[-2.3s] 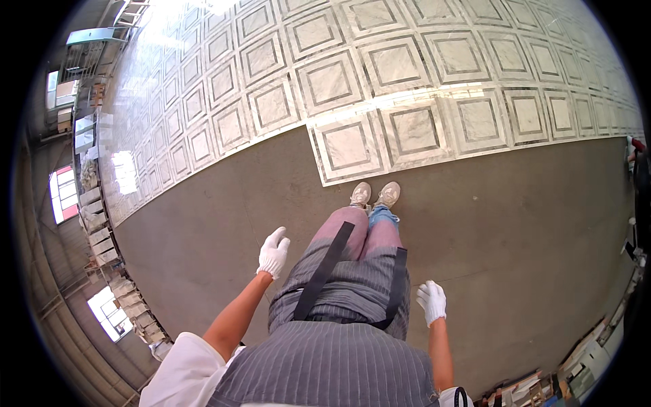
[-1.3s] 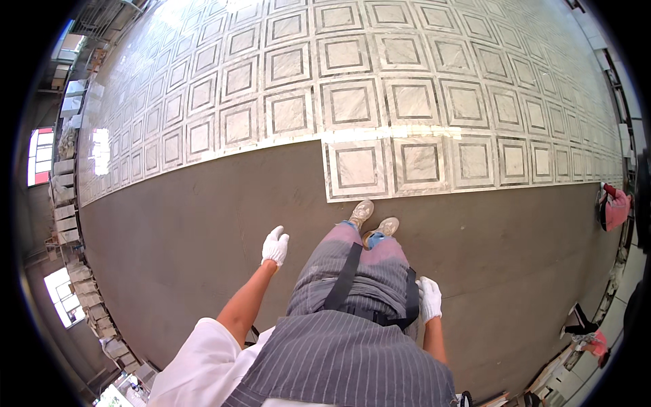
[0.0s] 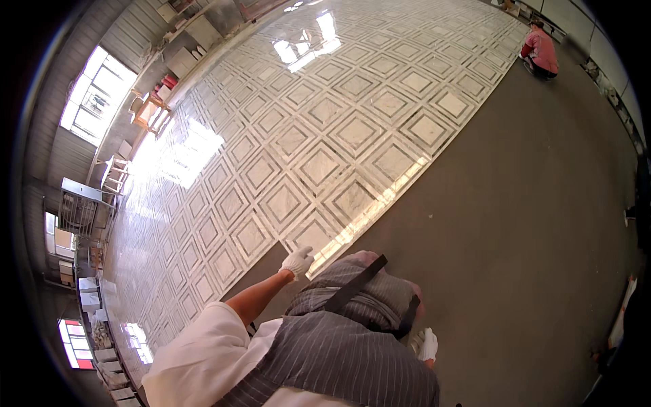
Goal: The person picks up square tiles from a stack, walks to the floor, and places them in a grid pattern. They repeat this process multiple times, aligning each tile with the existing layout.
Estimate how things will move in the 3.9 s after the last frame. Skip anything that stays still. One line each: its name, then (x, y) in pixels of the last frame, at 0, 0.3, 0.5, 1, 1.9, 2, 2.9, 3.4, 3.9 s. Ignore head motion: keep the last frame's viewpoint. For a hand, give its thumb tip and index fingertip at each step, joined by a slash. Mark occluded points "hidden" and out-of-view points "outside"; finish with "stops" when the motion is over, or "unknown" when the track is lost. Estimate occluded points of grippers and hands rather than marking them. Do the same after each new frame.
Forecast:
left hand: (311, 258)/(309, 250) (328, 249)/(327, 240) (376, 209)/(375, 206) (528, 210)/(530, 213) (584, 209)/(581, 207) (596, 213)/(593, 211) (621, 217)/(619, 216) unknown
right hand: (429, 329)/(425, 329) (455, 291)/(449, 291) (509, 292)/(501, 291) (453, 346)/(446, 343) (592, 314)/(586, 316) (588, 315)/(582, 316) unknown

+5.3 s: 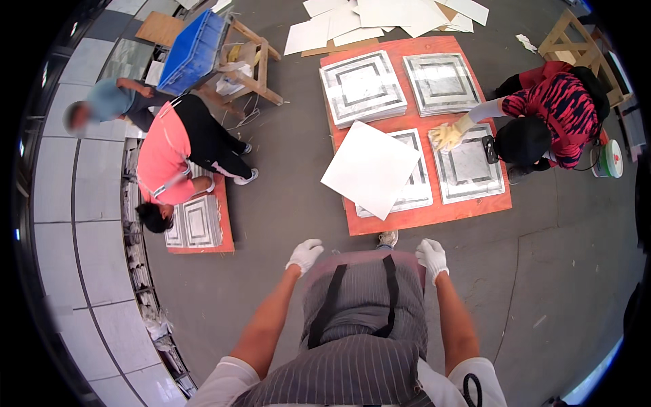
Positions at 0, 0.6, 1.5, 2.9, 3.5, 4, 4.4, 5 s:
white square sheet: (370, 169) (370, 169) (363, 102) (343, 29) stops
left hand: (322, 249)/(320, 243) (324, 172)/(319, 164) (339, 106)/(340, 106) (282, 122)/(282, 122) (261, 124)/(262, 123) (309, 87)/(311, 84) (325, 78)/(328, 70) (323, 78)/(321, 73)
right hand: (426, 243)/(423, 241) (395, 220)/(403, 224) (380, 210)/(377, 214) (329, 165)/(328, 167) (332, 143)/(335, 148) (333, 130)/(337, 137) (341, 120)/(347, 132) (343, 124)/(348, 130)

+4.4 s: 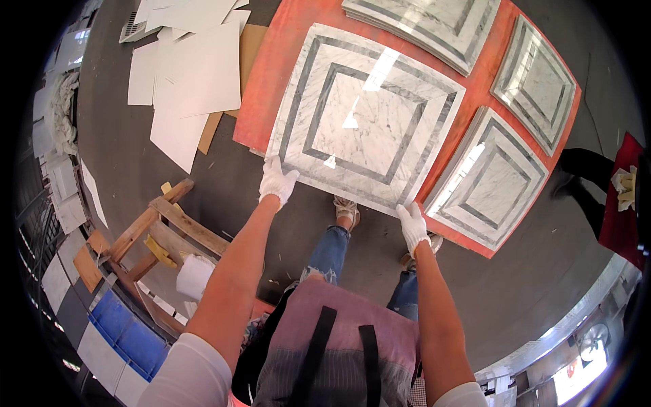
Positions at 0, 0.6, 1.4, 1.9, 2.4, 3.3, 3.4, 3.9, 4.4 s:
marble tile with grey square borders: (365, 120) (362, 124) (366, 129) (364, 131) (365, 128) (342, 156) (340, 154) (324, 143) (328, 112)
brown cardboard sheet: hidden hidden hidden hidden hidden (332, 199) (329, 187) (320, 186) (188, 213)
left hand: (294, 174)/(276, 155) (287, 172)/(271, 164) (289, 168)/(286, 171) (279, 166)/(278, 175) (271, 166)/(273, 172) (175, 126)/(203, 124) (174, 115)/(205, 113) (193, 171)/(195, 147) (110, 251)/(112, 235)
right hand: (399, 207)/(413, 202) (403, 206)/(408, 199) (414, 198)/(414, 196) (421, 198)/(421, 201) (430, 203)/(426, 200) (510, 203)/(510, 179) (501, 199)/(510, 163) (416, 206)/(430, 166) (440, 167)/(437, 137)

